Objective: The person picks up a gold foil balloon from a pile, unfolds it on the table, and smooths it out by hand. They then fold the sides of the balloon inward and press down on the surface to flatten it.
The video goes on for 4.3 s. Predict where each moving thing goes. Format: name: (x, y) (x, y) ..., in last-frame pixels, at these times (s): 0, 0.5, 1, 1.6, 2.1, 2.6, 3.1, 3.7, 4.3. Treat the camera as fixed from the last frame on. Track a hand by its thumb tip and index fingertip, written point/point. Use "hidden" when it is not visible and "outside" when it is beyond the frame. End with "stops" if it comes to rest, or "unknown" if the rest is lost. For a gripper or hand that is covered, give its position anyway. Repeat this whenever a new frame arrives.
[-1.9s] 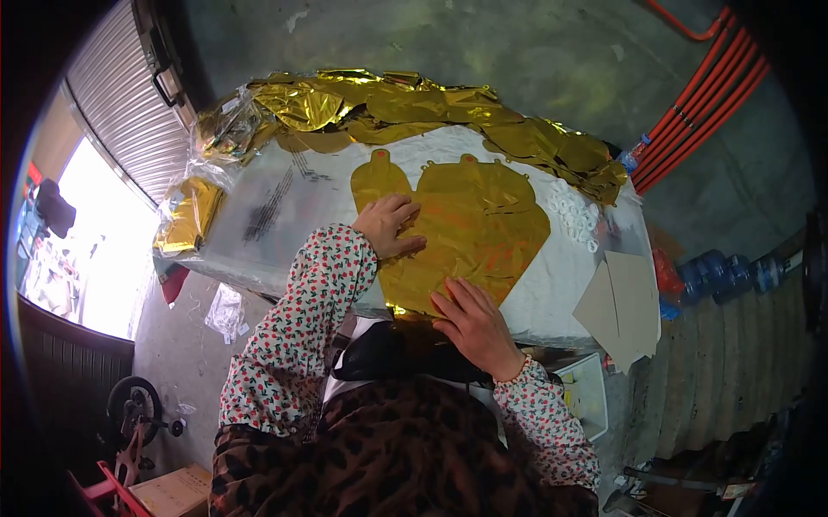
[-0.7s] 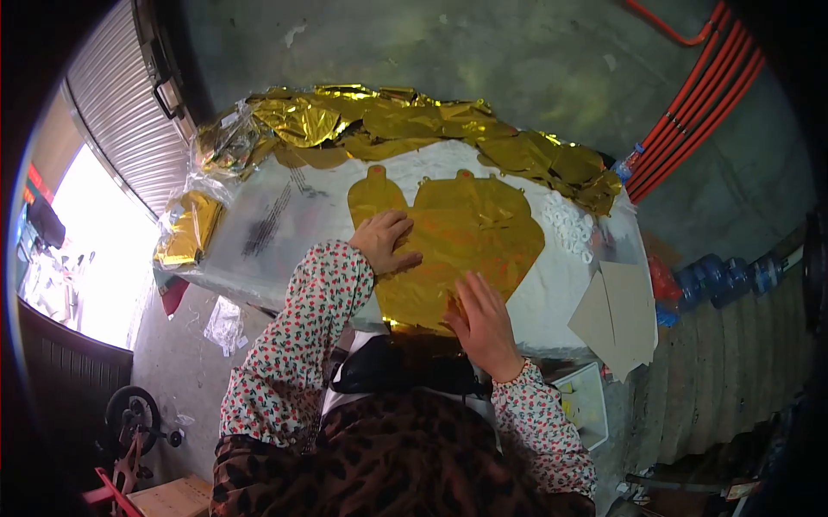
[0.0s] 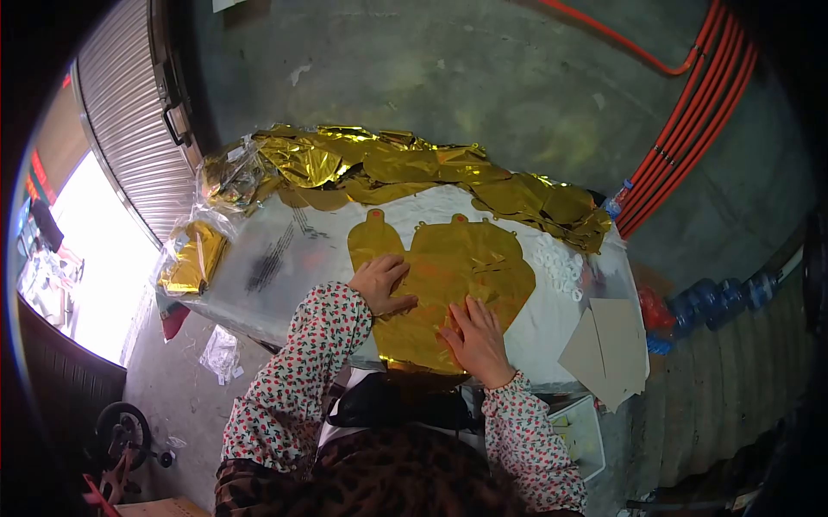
right hand: (445, 331)/(455, 303) (447, 329)/(459, 301) (446, 328)/(459, 301) (446, 329)/(457, 304) (508, 303)/(522, 289) (526, 295)/(517, 299) (526, 275)/(516, 282) (486, 252)/(491, 236) (461, 258)/(467, 236)

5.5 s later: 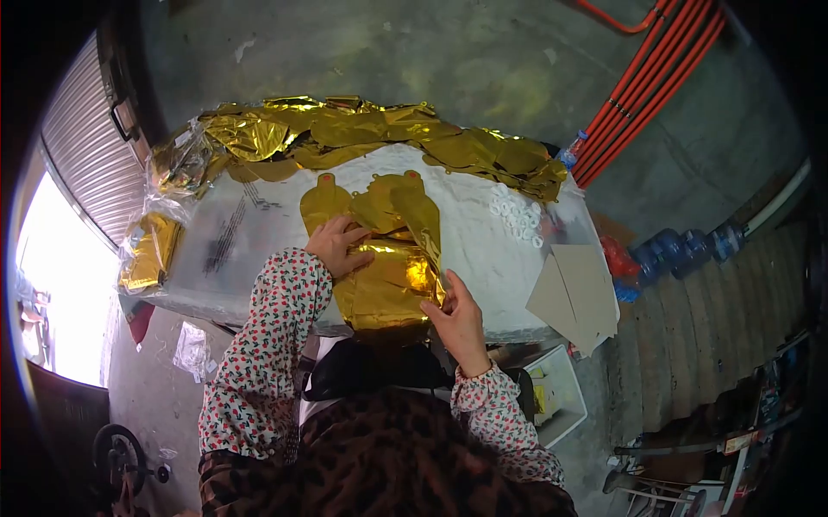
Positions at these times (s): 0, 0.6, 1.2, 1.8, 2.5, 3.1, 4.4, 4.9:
right hand: (427, 304)/(447, 272) (433, 319)/(451, 283) (420, 299)/(437, 271) (429, 288)/(435, 263) (392, 250)/(397, 226) (390, 249)/(389, 229) (412, 240)/(423, 224) (420, 247)/(425, 228)

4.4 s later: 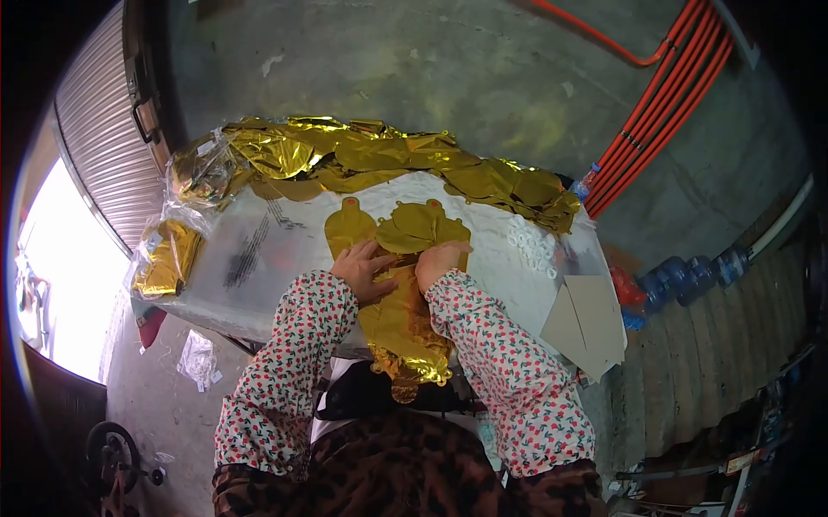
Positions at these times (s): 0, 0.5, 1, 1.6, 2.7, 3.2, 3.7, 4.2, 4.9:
right hand: (434, 268)/(444, 252) (441, 275)/(446, 256) (439, 263)/(450, 246) (425, 255)/(429, 243) (423, 271)/(419, 254) (475, 255)/(479, 246) (448, 270)/(450, 254) (440, 273)/(444, 253) (457, 293)/(456, 274)

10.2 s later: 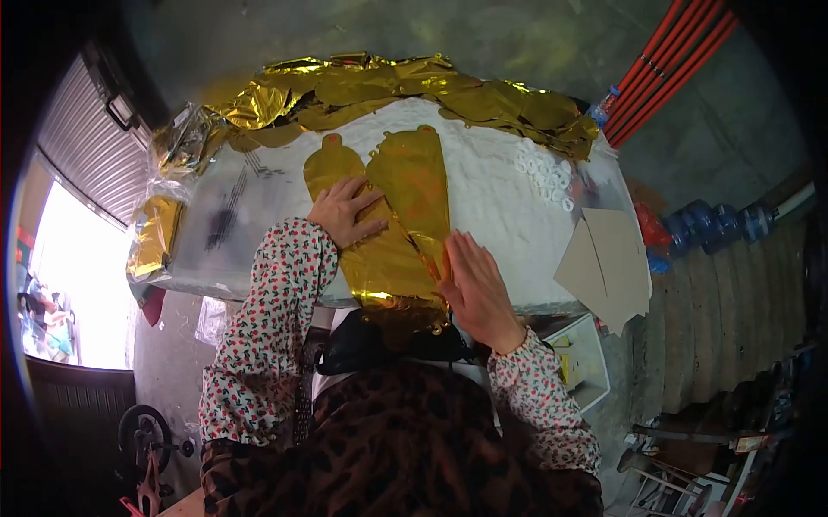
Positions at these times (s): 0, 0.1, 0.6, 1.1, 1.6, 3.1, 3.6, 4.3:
right hand: (446, 277)/(456, 236) (436, 264)/(448, 219) (431, 223)/(447, 190) (430, 215)/(441, 182) unknown

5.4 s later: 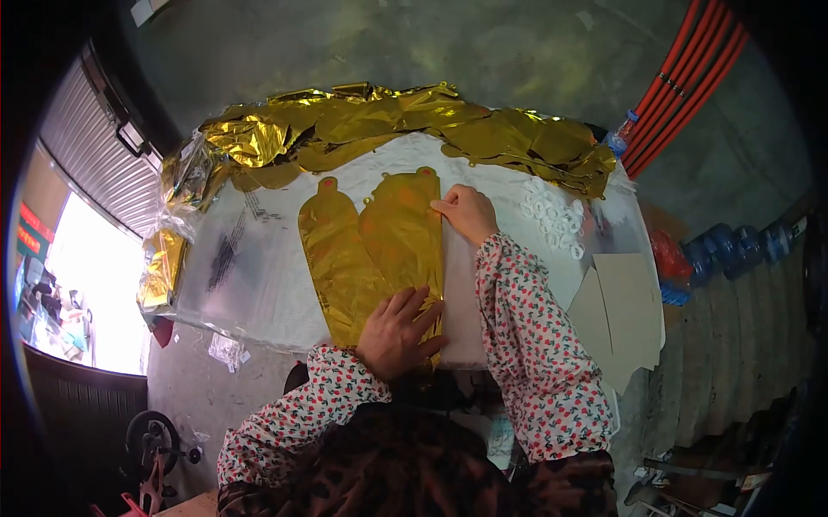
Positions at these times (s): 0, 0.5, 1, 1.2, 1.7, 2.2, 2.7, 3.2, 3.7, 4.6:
right hand: (433, 207)/(448, 205) (430, 250)/(453, 204) (427, 244)/(456, 200) (429, 234)/(460, 196) (433, 219)/(461, 187) (439, 233)/(460, 198) (429, 272)/(425, 237) unknown

